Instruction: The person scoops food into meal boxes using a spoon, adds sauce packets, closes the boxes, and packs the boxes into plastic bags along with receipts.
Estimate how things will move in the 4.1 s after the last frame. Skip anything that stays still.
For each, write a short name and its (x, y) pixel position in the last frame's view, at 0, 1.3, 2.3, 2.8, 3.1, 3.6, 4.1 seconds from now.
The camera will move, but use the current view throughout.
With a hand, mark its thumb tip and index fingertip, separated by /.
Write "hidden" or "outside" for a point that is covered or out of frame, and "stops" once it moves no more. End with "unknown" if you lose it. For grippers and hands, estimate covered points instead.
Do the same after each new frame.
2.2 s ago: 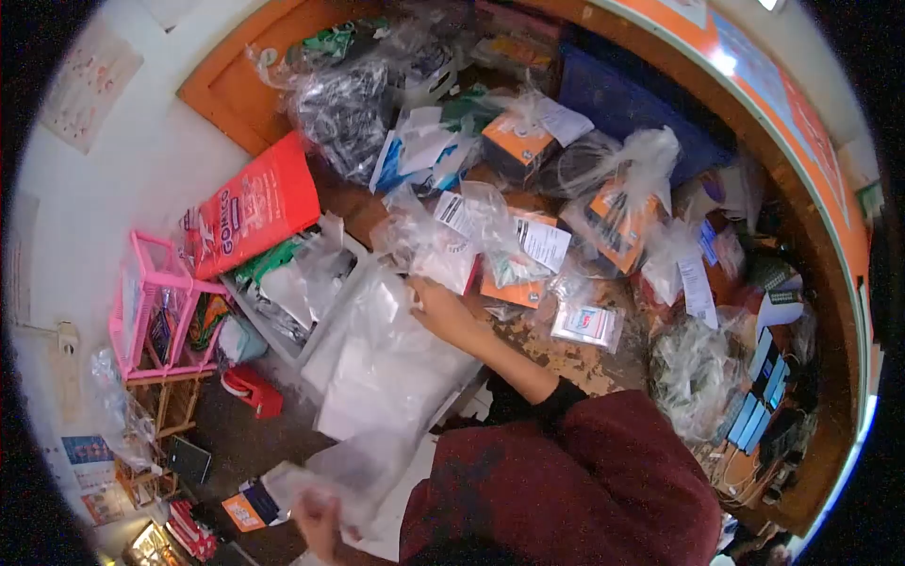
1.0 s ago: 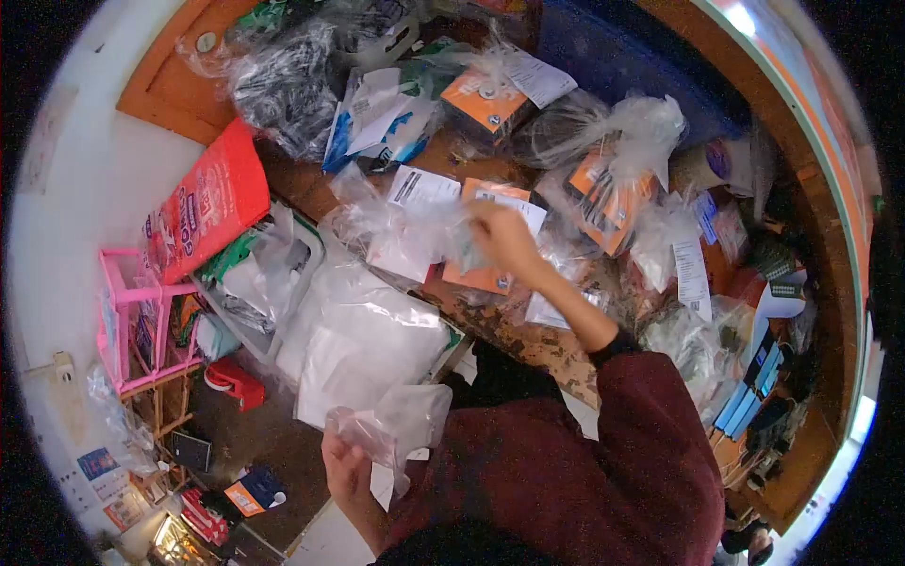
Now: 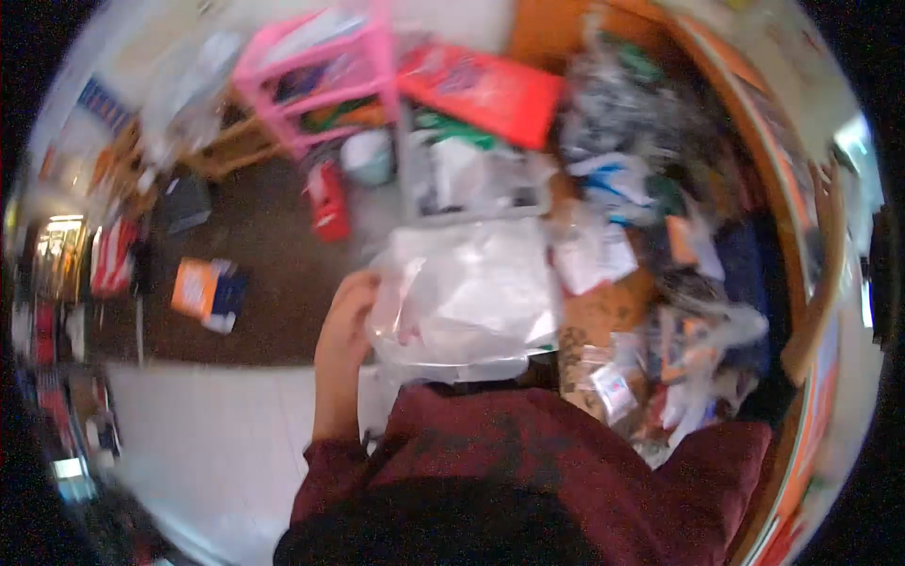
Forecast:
clear plastic bag: (421, 311) (265, 285) (312, 291) (319, 285) (320, 297) (280, 287) (278, 292)
left hand: (382, 295)/(389, 275) (261, 294)/(266, 289) (279, 314)/(290, 289) (319, 298)/(319, 271) (309, 293)/(311, 280) (245, 266)/(241, 258) (237, 285)/(234, 270)
right hand: (794, 178)/(802, 146) (263, 300)/(289, 300) (438, 189)/(448, 170) (498, 177)/(507, 175) (372, 166)/(376, 170) (319, 254)/(312, 252) (483, 155)/(495, 153)

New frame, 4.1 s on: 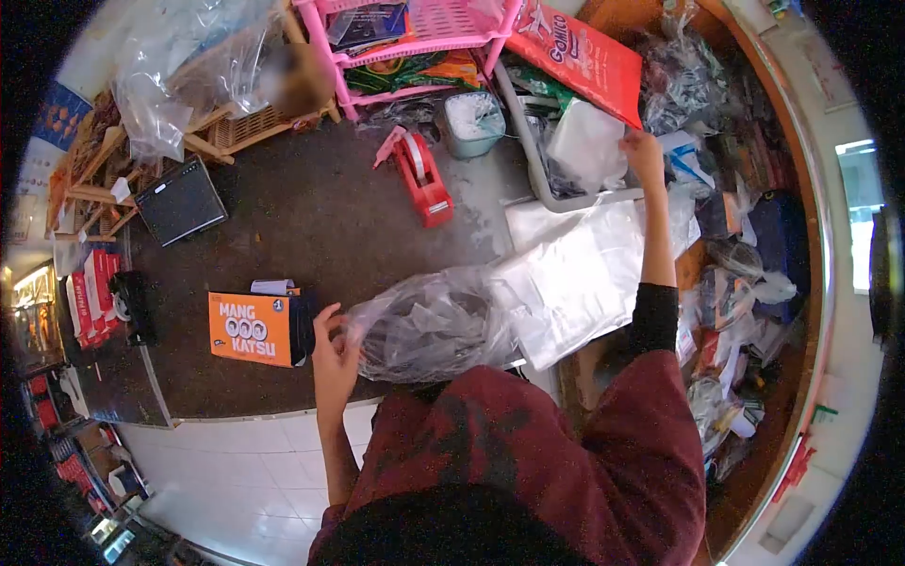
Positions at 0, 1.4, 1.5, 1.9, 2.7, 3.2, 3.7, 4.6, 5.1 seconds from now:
clear plastic bag: (431, 325) (397, 361) (419, 341) (414, 361) (383, 369) (395, 323) (400, 387) stops
orange meal box: (252, 328) (252, 328) (252, 328) (252, 328) (243, 330) (307, 389) (401, 361) (335, 419) (335, 419)
orange meal box: hidden hidden hidden hidden hidden (252, 337) (252, 337) (252, 337) (285, 306)
white paper receipt: (271, 286) (271, 286) (271, 286) (271, 286) (271, 286) (271, 286) (271, 286) (268, 336) (272, 350)
small clear plastic packet: (591, 141) (434, 298) hidden hidden hidden hidden hidden hidden hidden
left hand: (358, 331)/(337, 307) (359, 359)/(335, 333) (360, 360)/(338, 335) (362, 365)/(346, 344) (332, 387)/(337, 377) (319, 399)/(324, 380) (356, 457)/(358, 448) (267, 360)/(250, 360) (286, 382)/(262, 393)
right hand: (619, 141)/(626, 139) (425, 359)/(417, 344) (416, 372)/(407, 358) (395, 310)/(402, 295) (239, 372)/(214, 320) (332, 423)/(261, 409) (413, 386)/(381, 360) (282, 314)/(272, 281) (341, 323)/(287, 291)

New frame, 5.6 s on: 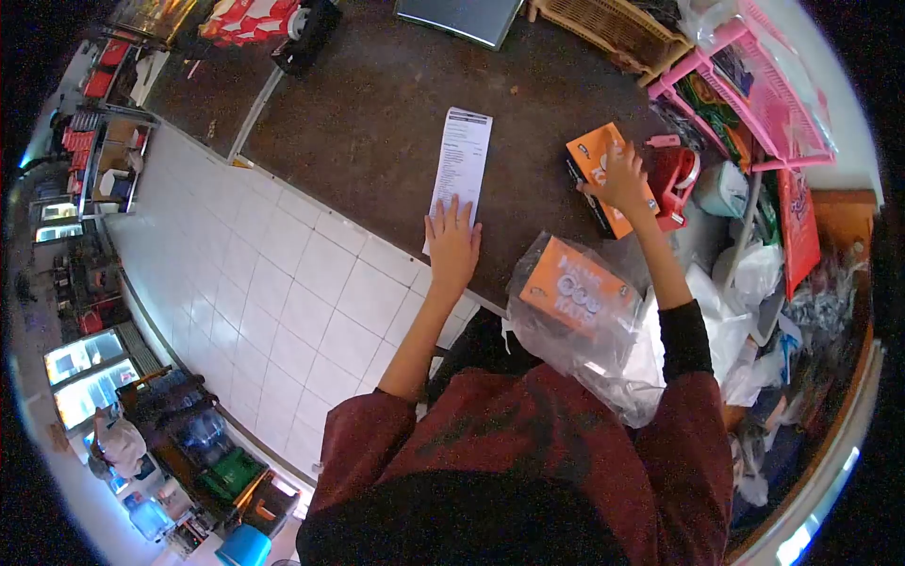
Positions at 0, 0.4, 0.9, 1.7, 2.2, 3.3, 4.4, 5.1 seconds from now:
clear plastic bag: (583, 323) (590, 328) (554, 261) (622, 325) (642, 322) (595, 400) (614, 291) (600, 308)
orange meal box: (608, 178) (636, 178) (597, 375) (679, 374) (706, 347) (593, 378) (623, 293) (628, 314)
left hand: (477, 227)/(467, 202) (587, 355)/(584, 308) (548, 258)/(558, 241) (617, 323)/(615, 312) (580, 324)/(591, 299) (614, 446)/(639, 443) (546, 264)/(583, 277) (599, 308)/(601, 244)
right hand: (582, 186)/(612, 128) (618, 192)/(645, 116) (604, 399)/(620, 353) (730, 415)/(744, 410) (727, 419)/(738, 396) (584, 400)/(577, 372) (658, 314)/(666, 293) (600, 300)/(606, 255)

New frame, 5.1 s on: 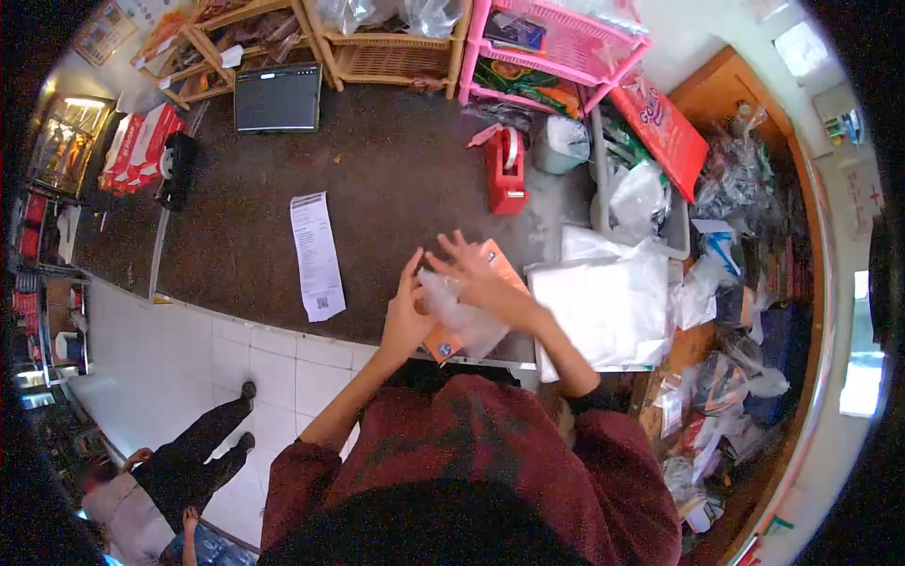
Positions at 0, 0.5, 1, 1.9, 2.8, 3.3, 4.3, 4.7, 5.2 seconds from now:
clear plastic bag: (467, 308) (472, 283) (476, 292) (466, 308) (431, 334) (445, 317) (413, 291) stops
orange meal box: (474, 300) (468, 273) (476, 280) (476, 317) (447, 329) (458, 311) (440, 290) stops
white paper receipt: (317, 256) (317, 256) (317, 256) (317, 256) (317, 256) (317, 256) (348, 202) (509, 285) (497, 313)
left hand: (447, 308)/(419, 252) (439, 312)/(444, 285) (448, 325)/(453, 302) (456, 297)/(441, 268) (455, 323)/(445, 313) (462, 319)/(456, 308) (345, 194)/(311, 158) (503, 276)/(488, 230) (494, 324)/(489, 288)
right hand: (455, 301)/(431, 259) (573, 137)/(575, 139) (592, 140)/(591, 137) (463, 313)/(465, 305) (469, 313)/(465, 308) (474, 312)/(472, 306) (539, 224)/(545, 227) (540, 325)/(567, 259) (491, 261)/(496, 260)

